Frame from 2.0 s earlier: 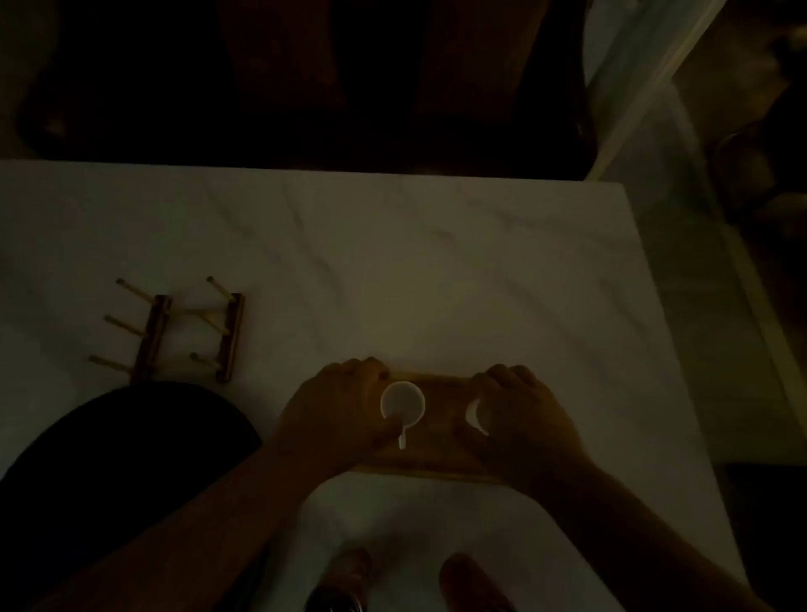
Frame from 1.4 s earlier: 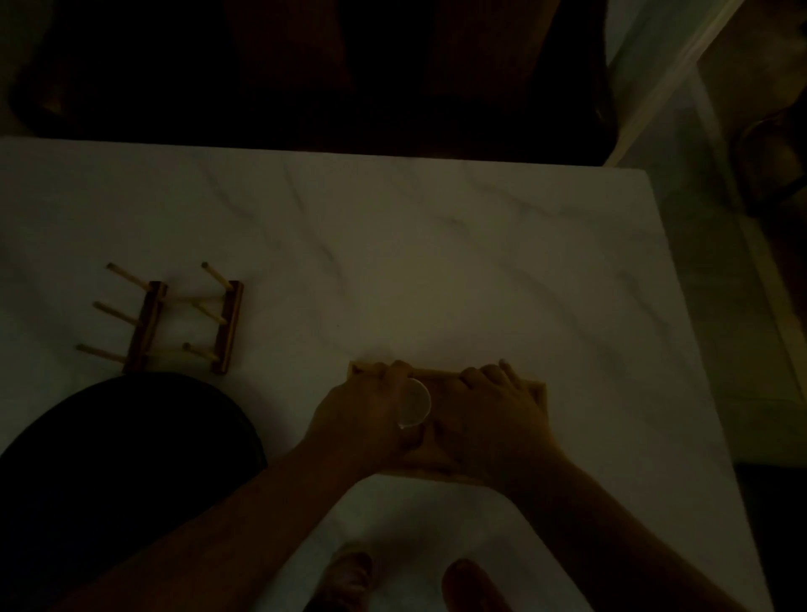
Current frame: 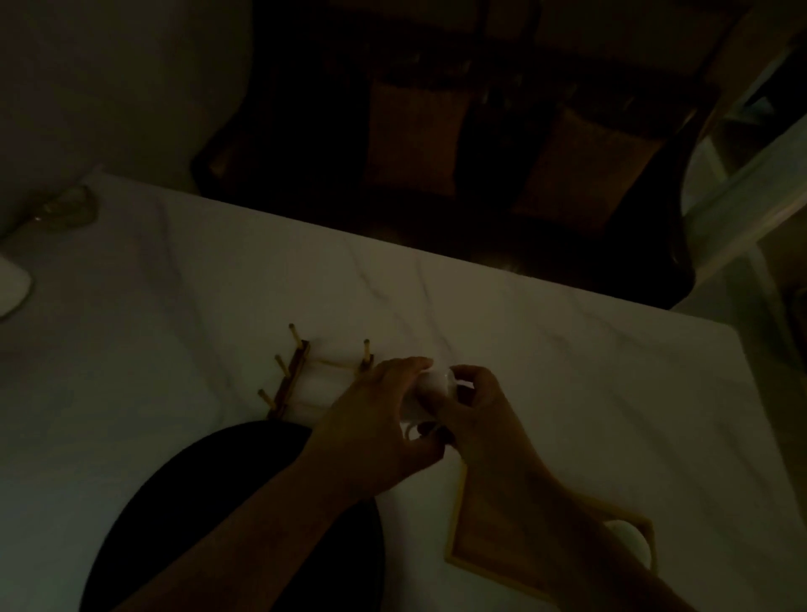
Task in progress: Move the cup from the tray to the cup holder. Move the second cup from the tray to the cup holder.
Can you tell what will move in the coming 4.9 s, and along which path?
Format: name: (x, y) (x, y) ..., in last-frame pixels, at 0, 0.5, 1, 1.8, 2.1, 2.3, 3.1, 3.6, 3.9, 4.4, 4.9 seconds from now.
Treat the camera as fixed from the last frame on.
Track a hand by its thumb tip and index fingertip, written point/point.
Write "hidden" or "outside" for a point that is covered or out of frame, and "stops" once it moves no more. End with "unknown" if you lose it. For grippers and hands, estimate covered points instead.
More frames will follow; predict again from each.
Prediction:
small white cup: (429, 395) (349, 338) (295, 318) (299, 330) (293, 333) stops
small white cup: (627, 545) (627, 545) (627, 545) (627, 545) (627, 545) (627, 545) (627, 545) (627, 545) (627, 545) (636, 552) (658, 524)
left hand: (446, 431)/(427, 357) (357, 369)/(330, 318) (302, 339)/(281, 298) (300, 342)/(287, 317) (298, 349)/(276, 306) (300, 351)/(272, 310) (486, 449)/(447, 374) (596, 524)/(561, 436) (648, 573)/(615, 483) (658, 584)/(653, 524) (683, 561)/(666, 498)
right hand: (418, 385)/(440, 371) (329, 343)/(357, 315) (281, 319)/(299, 292) (287, 328)/(302, 309) (287, 325)/(308, 293) (306, 346)/(326, 302) (514, 449)/(538, 386) (651, 523)/(661, 463) (690, 551)/(687, 513) (681, 588)/(637, 554) (667, 522)/(643, 516)

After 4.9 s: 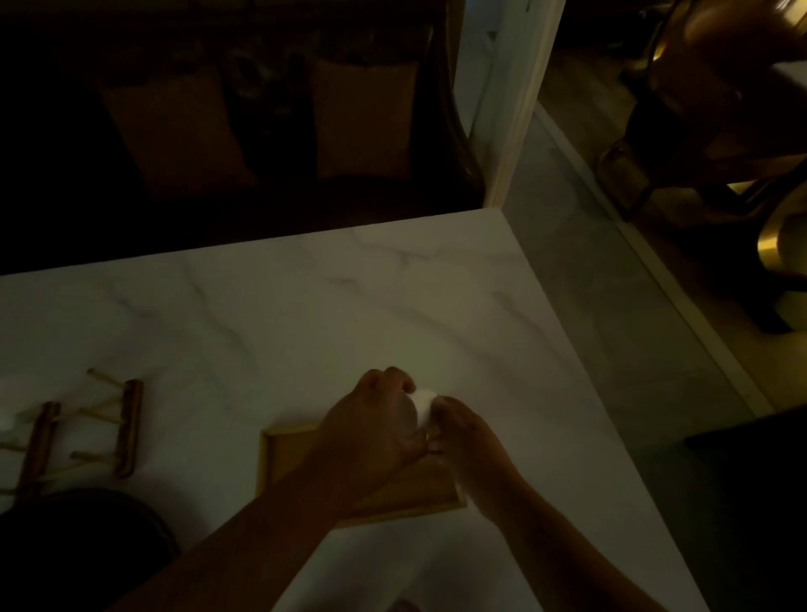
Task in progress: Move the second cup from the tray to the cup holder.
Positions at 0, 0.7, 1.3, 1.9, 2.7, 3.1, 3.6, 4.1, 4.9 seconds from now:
small white cup: (420, 409) (302, 380) (169, 364) (71, 375) (103, 371) (115, 378) (106, 379) stops
left hand: (430, 432)/(411, 384) (306, 408)/(286, 359) (168, 395)/(140, 349) (68, 389)/(31, 364) (89, 377)/(65, 363) (110, 400)/(74, 364) (96, 406)/(62, 373) (137, 414)/(99, 362) (277, 449)/(253, 389)
right hand: (434, 403)/(419, 407) (281, 363)/(310, 357) (138, 349)/(161, 336) (50, 373)/(67, 348) (91, 371)/(106, 350) (101, 369)/(117, 342) (103, 375)/(135, 334) (168, 403)/(192, 325) (399, 427)/(423, 360)

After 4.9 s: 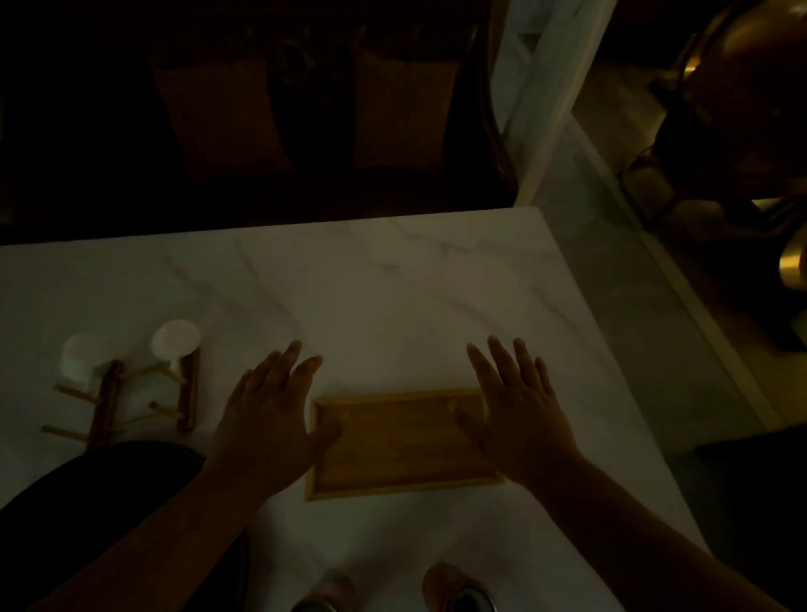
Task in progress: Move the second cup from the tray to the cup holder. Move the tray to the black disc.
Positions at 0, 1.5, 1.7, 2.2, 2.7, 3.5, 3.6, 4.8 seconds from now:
rectangular wooden tray: (403, 443) (392, 428) (381, 426) (308, 443) (242, 502) (215, 465) (198, 475) outside
left hand: (341, 413)/(316, 358) (295, 423)/(294, 416) (281, 425)/(283, 417) (183, 440)/(179, 439) (118, 494)/(118, 485) (74, 474)/(77, 474) (52, 492)/(54, 492) outside
right hand: (454, 401)/(474, 343) (490, 428)/(481, 414) (483, 423)/(473, 413) (409, 425)/(407, 429) (257, 434)/(259, 441) (325, 435)/(328, 435) (307, 438)/(312, 438) (191, 572)/(196, 575)

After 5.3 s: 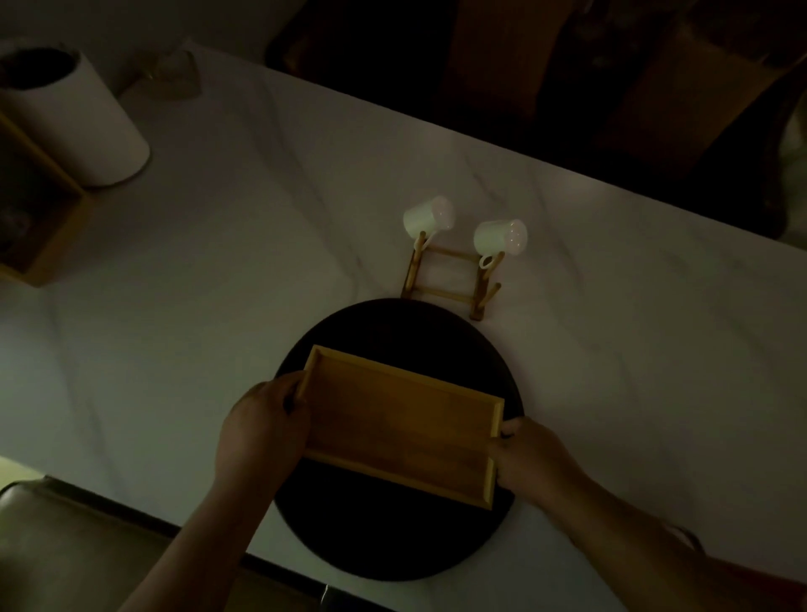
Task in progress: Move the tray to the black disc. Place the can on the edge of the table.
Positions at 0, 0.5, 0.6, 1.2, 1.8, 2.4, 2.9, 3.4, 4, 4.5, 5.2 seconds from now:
red drink can: (682, 538) (682, 538) (682, 538) (682, 538) (655, 542) (647, 478) (528, 415) (290, 420) outside outside (181, 551)
red drink can: (763, 583) (763, 583) (763, 583) (763, 583) (782, 607) (769, 540) (647, 448) (430, 413) (141, 541) outside (186, 579)
left hand: (299, 395)/(306, 372) (356, 406)/(331, 355) (398, 408)/(375, 345) (648, 497)/(610, 406) (681, 609)/(674, 509) (666, 521)/(645, 434) (564, 454)/(517, 363) (321, 455)/(285, 370) outside outside (195, 569)/(161, 534)
right hand: (487, 446)/(486, 452) (482, 427)/(506, 380) (496, 415)/(519, 350) (738, 496)/(733, 417) outside/(802, 542) (796, 582)/(804, 503) (654, 480)/(669, 406) (427, 456)/(426, 367) (140, 589)/(110, 505) outside/(124, 594) outside/(195, 537)

